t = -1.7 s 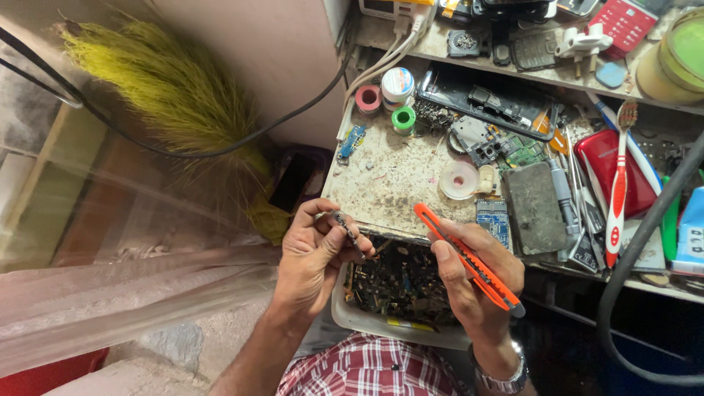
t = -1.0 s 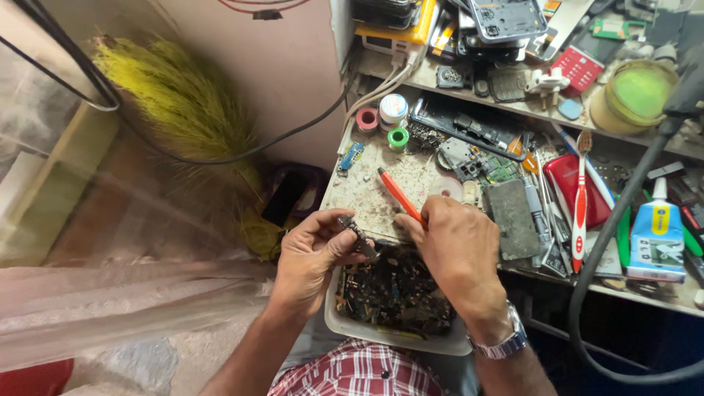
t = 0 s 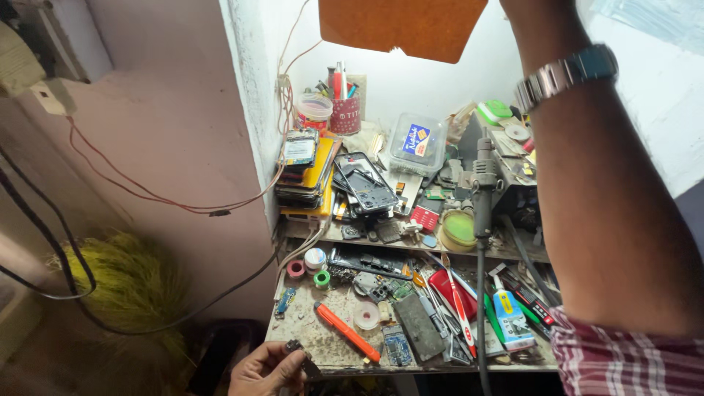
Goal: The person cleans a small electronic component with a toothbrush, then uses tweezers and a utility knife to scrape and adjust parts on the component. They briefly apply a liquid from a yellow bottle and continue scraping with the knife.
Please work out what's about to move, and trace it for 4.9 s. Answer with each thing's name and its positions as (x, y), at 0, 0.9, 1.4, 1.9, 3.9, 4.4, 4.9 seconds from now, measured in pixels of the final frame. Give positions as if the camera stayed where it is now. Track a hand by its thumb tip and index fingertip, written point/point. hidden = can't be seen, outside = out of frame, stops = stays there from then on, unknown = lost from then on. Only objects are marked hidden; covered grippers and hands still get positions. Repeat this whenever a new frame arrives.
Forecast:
small black circuit board: (303, 358) (297, 346) (300, 335) (300, 335) (302, 333) (299, 340) (307, 342)
yellow needle-tip bottle: hidden (406, 283) (367, 314) (363, 314) outside hidden hidden
left hand: (298, 357)/(296, 355) (287, 332)/(298, 338) (290, 321)/(301, 328) (291, 322)/(301, 329) (294, 319)/(302, 321) (290, 329)/(299, 335) (300, 328)/(307, 334)
right hand: (506, 59)/(517, 58) (405, 292)/(416, 267) (371, 332)/(359, 297) (367, 329)/(352, 300) outside (440, 108)/(450, 104) (449, 277)/(465, 279)

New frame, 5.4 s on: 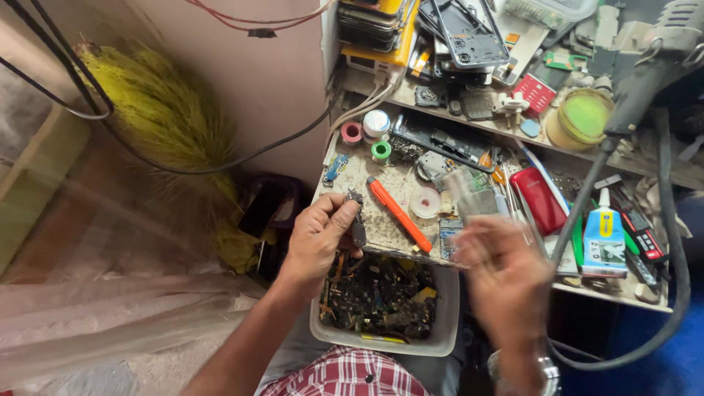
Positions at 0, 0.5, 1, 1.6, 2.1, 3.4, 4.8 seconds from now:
small black circuit board: (356, 220) (356, 225) (362, 229) (361, 225) (358, 218) (359, 218) (340, 209)
red and white toothbrush: (475, 229) (390, 259) (394, 256) (393, 261) (392, 257) (398, 257) (387, 279)
left hand: (350, 205)/(358, 214) (351, 211)/(358, 217) (357, 218)/(364, 222) (358, 212)/(365, 217) (356, 206)/(362, 210) (356, 208)/(357, 212) (330, 215)/(332, 208)
right hand: (466, 241)/(476, 227) (377, 264)/(384, 246) (383, 265)/(390, 248) (381, 256)/(389, 239) (382, 252)/(387, 236) (380, 253)/(387, 235) (378, 275)/(382, 253)

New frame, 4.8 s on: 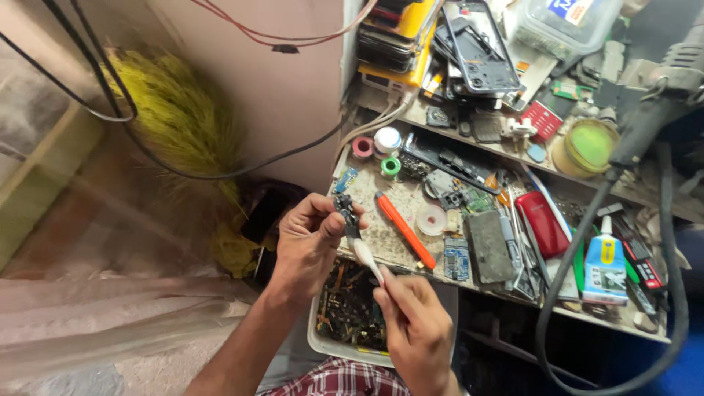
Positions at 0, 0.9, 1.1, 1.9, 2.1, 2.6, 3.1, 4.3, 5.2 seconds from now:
small black circuit board: (348, 216) (355, 230) (354, 231) (354, 258) (350, 259) (340, 260) (326, 264) (362, 269) (353, 278)
red and white toothbrush: (388, 288) (399, 262) (388, 262) (394, 273) (399, 271) hidden hidden (410, 276) (387, 290)
left hand: (338, 222)/(340, 215) (346, 223)/(349, 226) (346, 227)/(351, 228) (335, 258)/(342, 249) (335, 264)/(343, 254) (331, 266)/(329, 254) (331, 277)/(329, 272) (355, 271)/(357, 266) (348, 273)/(347, 284)
right hand: (383, 283)/(388, 261) (394, 271)/(390, 258) (384, 273)/(387, 261) (368, 278)/(373, 266) (370, 275)/(374, 264) (335, 240)/(339, 231) unknown

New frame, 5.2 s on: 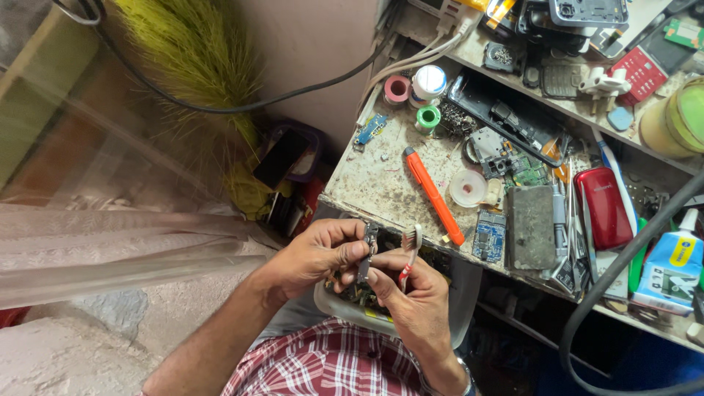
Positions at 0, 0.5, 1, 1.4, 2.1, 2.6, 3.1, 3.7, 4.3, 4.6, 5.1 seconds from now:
small black circuit board: (367, 251) (367, 242) (366, 235) (367, 239) (371, 271) (373, 248) (369, 224) (350, 218) (379, 232) (368, 233) (375, 240)
red and white toothbrush: (406, 270) (417, 263) (398, 271) (404, 281) (415, 249) (427, 241) (394, 266) (412, 276) (400, 255) (402, 256) (437, 263)
left hand: (363, 245)/(361, 256) (358, 231)/(367, 245) (358, 231)/(370, 240) (361, 240)/(367, 246) (367, 258)/(379, 277) (358, 248)/(382, 237) (352, 238)/(370, 211) (339, 230)/(365, 207) (359, 234)/(385, 215) (361, 233)/(372, 215) (372, 248)/(370, 235)
right hand: (370, 273)/(368, 264) (411, 269)/(400, 240) (392, 269)/(395, 238) (398, 266)/(399, 234) (392, 260)/(387, 248) (397, 249)/(395, 238) (390, 258)/(390, 234) (396, 271)/(395, 251) (388, 256)/(377, 267) (391, 255)/(375, 257) (399, 258)/(404, 247)

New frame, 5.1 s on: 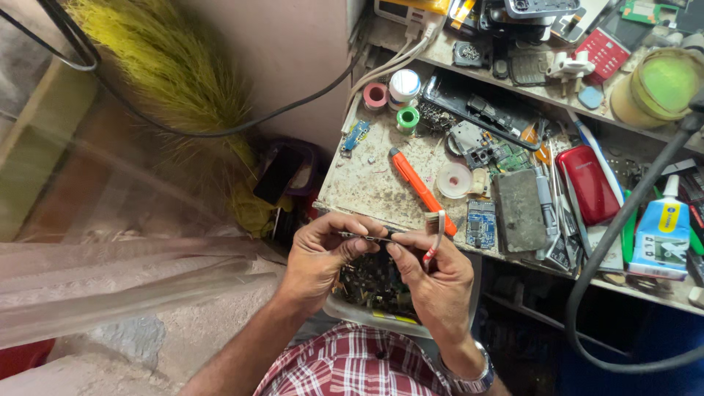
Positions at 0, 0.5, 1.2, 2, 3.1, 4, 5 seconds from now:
small black circuit board: (368, 236) (364, 236) (362, 237) (362, 238) (347, 233) (347, 223) (349, 226)
orange utility knife: (422, 191) (422, 191) (422, 191) (422, 191) (422, 191) (497, 193) (483, 249)
red and white toothbrush: (430, 253) (407, 269) (403, 267) (400, 269) (554, 179) stops
tiny pale yellow piece: (442, 231) (442, 231) (442, 231) (442, 231) (442, 231) (442, 231) (472, 223)
left hand: (365, 245)/(363, 232) (359, 237)/(368, 213) (356, 237)/(367, 209) (356, 238)/(368, 209) (342, 236)/(349, 200) (340, 222)/(352, 193) (344, 225)/(353, 195)
right hand: (393, 252)/(398, 241) (370, 272)/(372, 265) (366, 269)/(366, 264) (363, 270)/(365, 262) (534, 187)/(549, 172) (486, 210)/(503, 173) (462, 232)/(464, 226)

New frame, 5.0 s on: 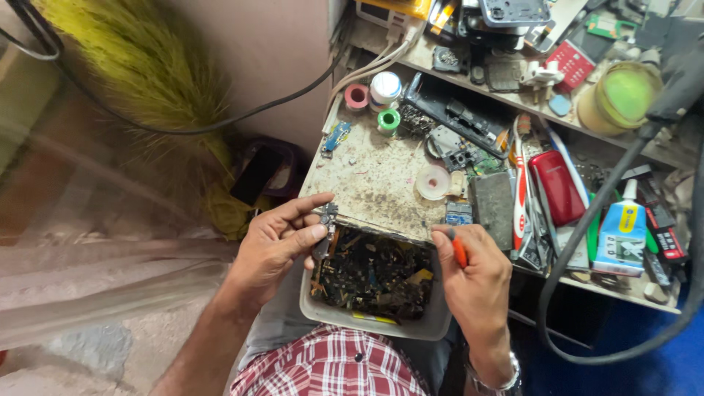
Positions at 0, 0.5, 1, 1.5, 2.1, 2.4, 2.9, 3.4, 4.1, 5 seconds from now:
orange utility knife: (459, 252) (504, 253) (511, 250) (471, 232) (474, 256) (432, 249) (427, 247) (423, 258) (406, 267) (401, 268)
tiny pale yellow piece: (450, 226) (465, 223) (469, 226) (435, 217) stops
right hand: (438, 235)/(440, 229) (482, 224)/(469, 223) (486, 226)/(479, 215) (456, 222)/(456, 215) (479, 232)/(437, 231) (428, 248)/(416, 231) (452, 249)/(423, 228) (419, 252)/(407, 237) (380, 256)/(371, 238) (373, 257)/(366, 242)

